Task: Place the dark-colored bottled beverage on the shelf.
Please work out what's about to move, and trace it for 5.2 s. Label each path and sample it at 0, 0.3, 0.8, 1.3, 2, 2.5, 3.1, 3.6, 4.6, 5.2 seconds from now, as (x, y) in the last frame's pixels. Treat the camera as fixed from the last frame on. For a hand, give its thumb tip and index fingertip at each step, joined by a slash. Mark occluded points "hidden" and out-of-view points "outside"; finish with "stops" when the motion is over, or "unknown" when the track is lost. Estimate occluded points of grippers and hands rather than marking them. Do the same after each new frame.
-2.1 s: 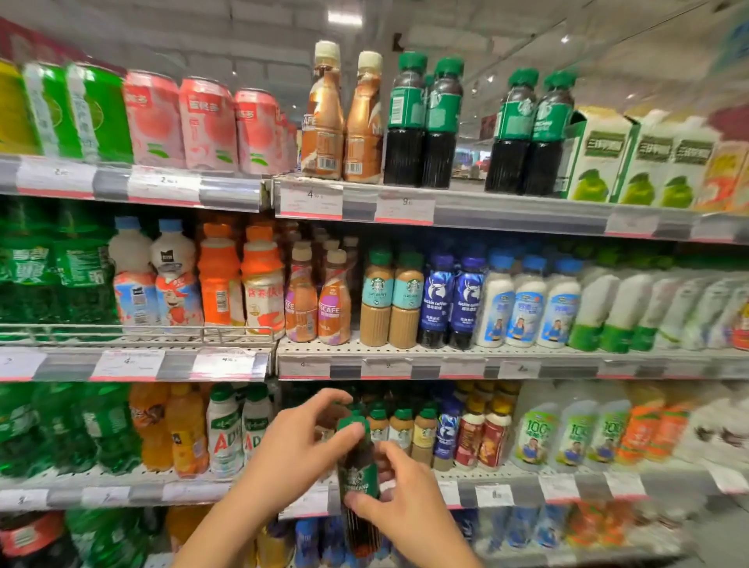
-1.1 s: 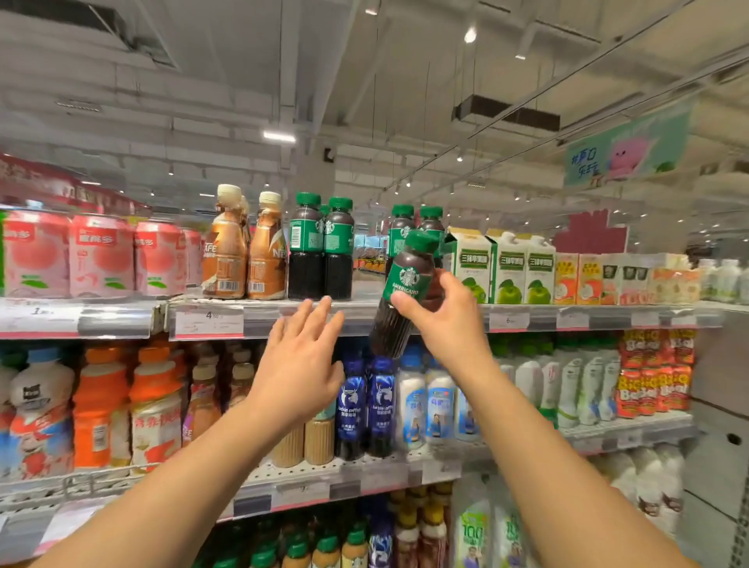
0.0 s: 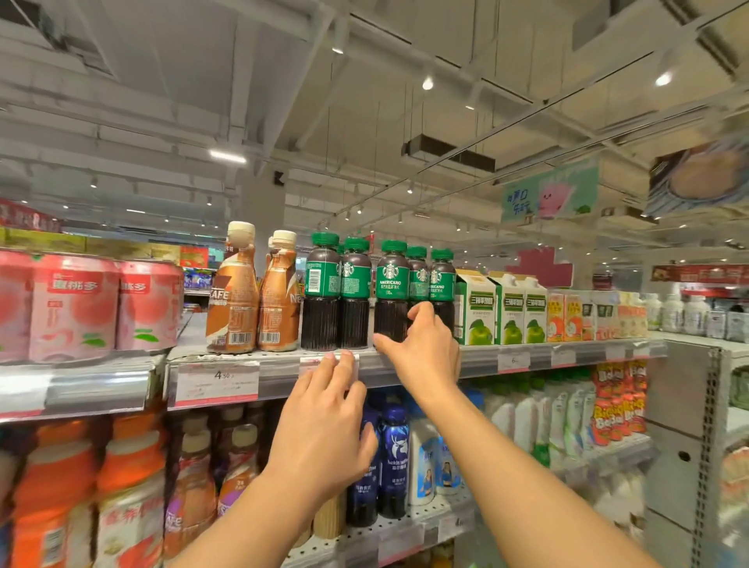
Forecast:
left hand: (368, 432)/(349, 400) (370, 428)/(349, 402) (368, 308)/(370, 295) (380, 248)/(361, 226) (378, 250)/(363, 243) (353, 240)/(321, 242) (346, 244)/(327, 242) (345, 241)/(330, 240) (355, 245)/(333, 226) (382, 367)/(363, 355)
right hand: (371, 331)/(410, 315) (377, 333)/(405, 322) (416, 288)/(423, 282) (387, 250)/(386, 238) (381, 252)/(377, 246) (406, 259)/(411, 257) (404, 255)/(406, 257) (408, 256)/(407, 253) (430, 265)/(419, 246) (417, 372)/(395, 353)

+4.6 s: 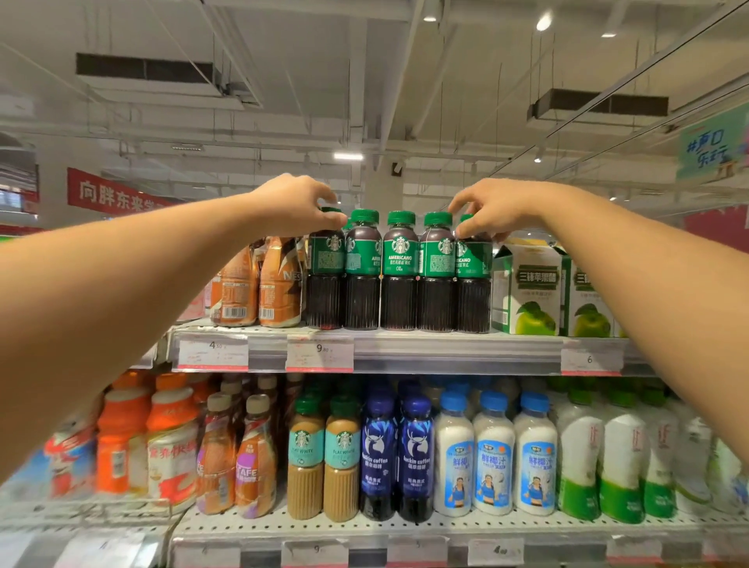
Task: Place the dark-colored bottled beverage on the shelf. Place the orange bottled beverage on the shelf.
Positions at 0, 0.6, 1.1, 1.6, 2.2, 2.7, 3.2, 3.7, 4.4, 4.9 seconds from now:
left hand: (350, 218)/(337, 200) (293, 348)/(290, 333) outside outside outside outside outside outside outside outside
right hand: (455, 235)/(450, 214) (343, 358)/(341, 335) (119, 564)/(141, 529) outside outside outside outside outside outside outside

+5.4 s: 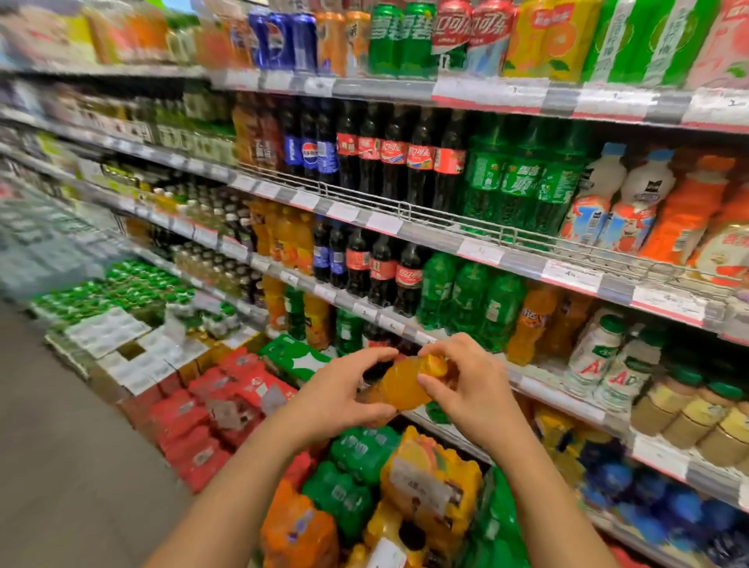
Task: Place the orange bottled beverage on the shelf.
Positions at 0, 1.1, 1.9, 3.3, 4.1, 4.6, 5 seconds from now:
orange juice bottle with black logo: (404, 383) (156, 338) (125, 253) (187, 238) (188, 242) (202, 229) (246, 225)
orange Fanta bottle: hidden (254, 222) (254, 222) (251, 223) (247, 222) (226, 219) (238, 232)
left hand: (398, 405)/(400, 343) (138, 327)/(120, 294) (118, 236)/(97, 211) (166, 217)/(170, 208) (167, 222)/(170, 212) (185, 212)/(183, 198) (229, 212)/(231, 199)
right hand: (419, 378)/(419, 357) (159, 300)/(169, 277) (219, 236)/(239, 217) (241, 203)/(257, 212) (235, 202)/(250, 210) (211, 215)/(224, 204) (225, 225)/(237, 215)

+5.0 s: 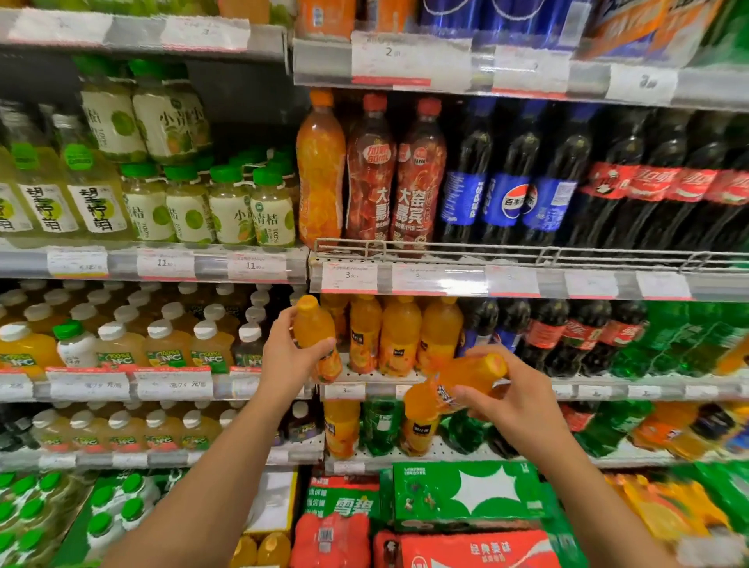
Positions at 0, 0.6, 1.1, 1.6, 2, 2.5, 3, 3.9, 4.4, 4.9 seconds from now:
orange juice bottle with black logo: (317, 340) (333, 336) (335, 336) (334, 333) (335, 331) hidden hidden hidden hidden hidden
orange Fanta bottle: (454, 385) (502, 405) (499, 408) (510, 437) (562, 445) (692, 463) outside outside outside outside
left hand: (335, 339)/(307, 309) (346, 332)/(330, 311) (344, 331)/(324, 318) (344, 329)/(324, 320) (348, 332)/(322, 315) (541, 356)/(546, 340) (639, 336)/(650, 302) outside outside outside
right hand: (453, 391)/(465, 359) (503, 409)/(517, 377) (498, 407)/(511, 379) (509, 434)/(523, 405) (568, 440)/(582, 416) (714, 459)/(708, 439) outside outside outside outside

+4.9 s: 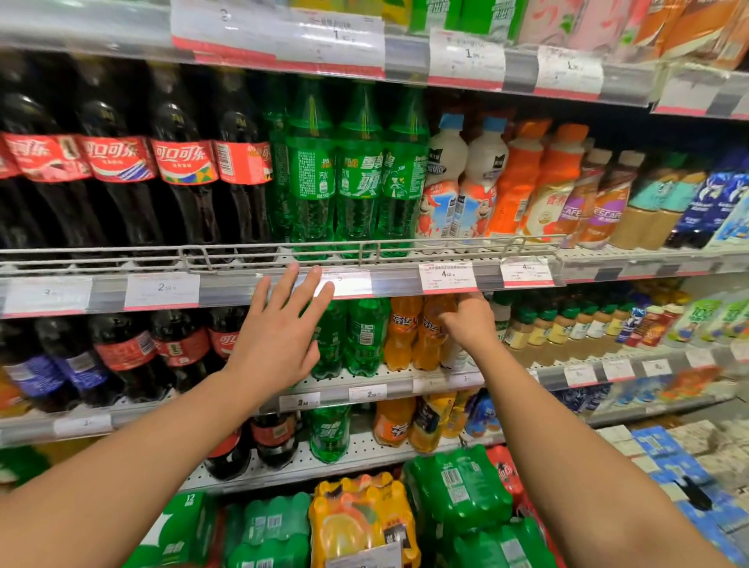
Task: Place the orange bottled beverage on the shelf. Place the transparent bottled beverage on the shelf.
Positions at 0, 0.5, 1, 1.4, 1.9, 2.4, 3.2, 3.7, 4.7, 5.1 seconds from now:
left hand: (310, 344)/(322, 288) (311, 343)/(322, 289) (316, 346)/(327, 284) (219, 373)/(223, 307) outside unknown
right hand: (440, 317)/(451, 314) (452, 318)/(458, 306) (437, 324)/(452, 326) (337, 359)/(339, 349) outside outside outside outside unknown

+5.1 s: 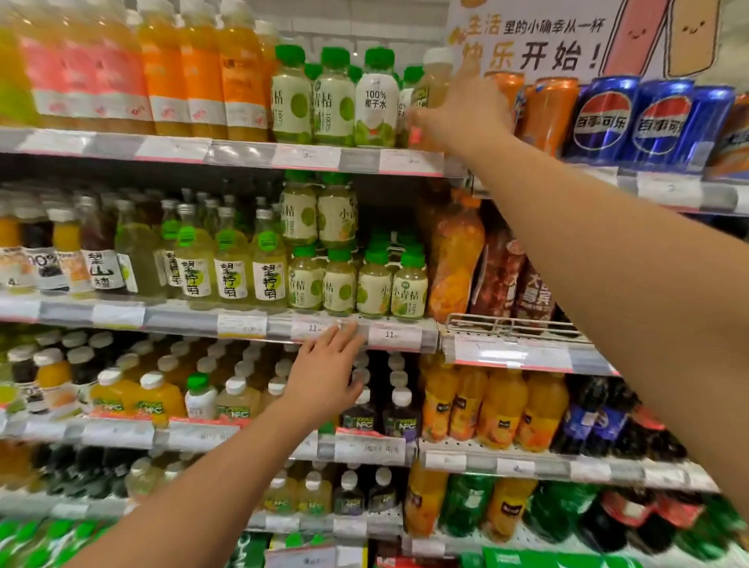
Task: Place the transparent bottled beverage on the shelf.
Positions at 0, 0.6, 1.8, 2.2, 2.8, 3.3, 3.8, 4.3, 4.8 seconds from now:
clear NFC juice bottle with white cap: (432, 100) (464, 108) (401, 348) (302, 382) (268, 385) (251, 382) (209, 388) (192, 389) (197, 404)
white bottle with green cap: (200, 398) (200, 398) (200, 398) (200, 398) (200, 398) (206, 401) (131, 378) (76, 399) (64, 417)
left hand: (362, 377)/(364, 330) (363, 383)/(365, 336) (165, 499)/(165, 456) (154, 429)/(157, 391) (181, 394)/(181, 365) (204, 394)/(202, 374) (126, 377)/(118, 356) (68, 398)/(53, 379) (55, 418)/(40, 399)
right hand: (411, 103)/(472, 54) (456, 115)/(500, 85) (400, 385)/(430, 323) (285, 405)/(315, 356) (226, 399)/(272, 359) (226, 394)/(252, 358) (193, 404)/(214, 368) (177, 399)/(197, 374) (186, 411)/(207, 388)

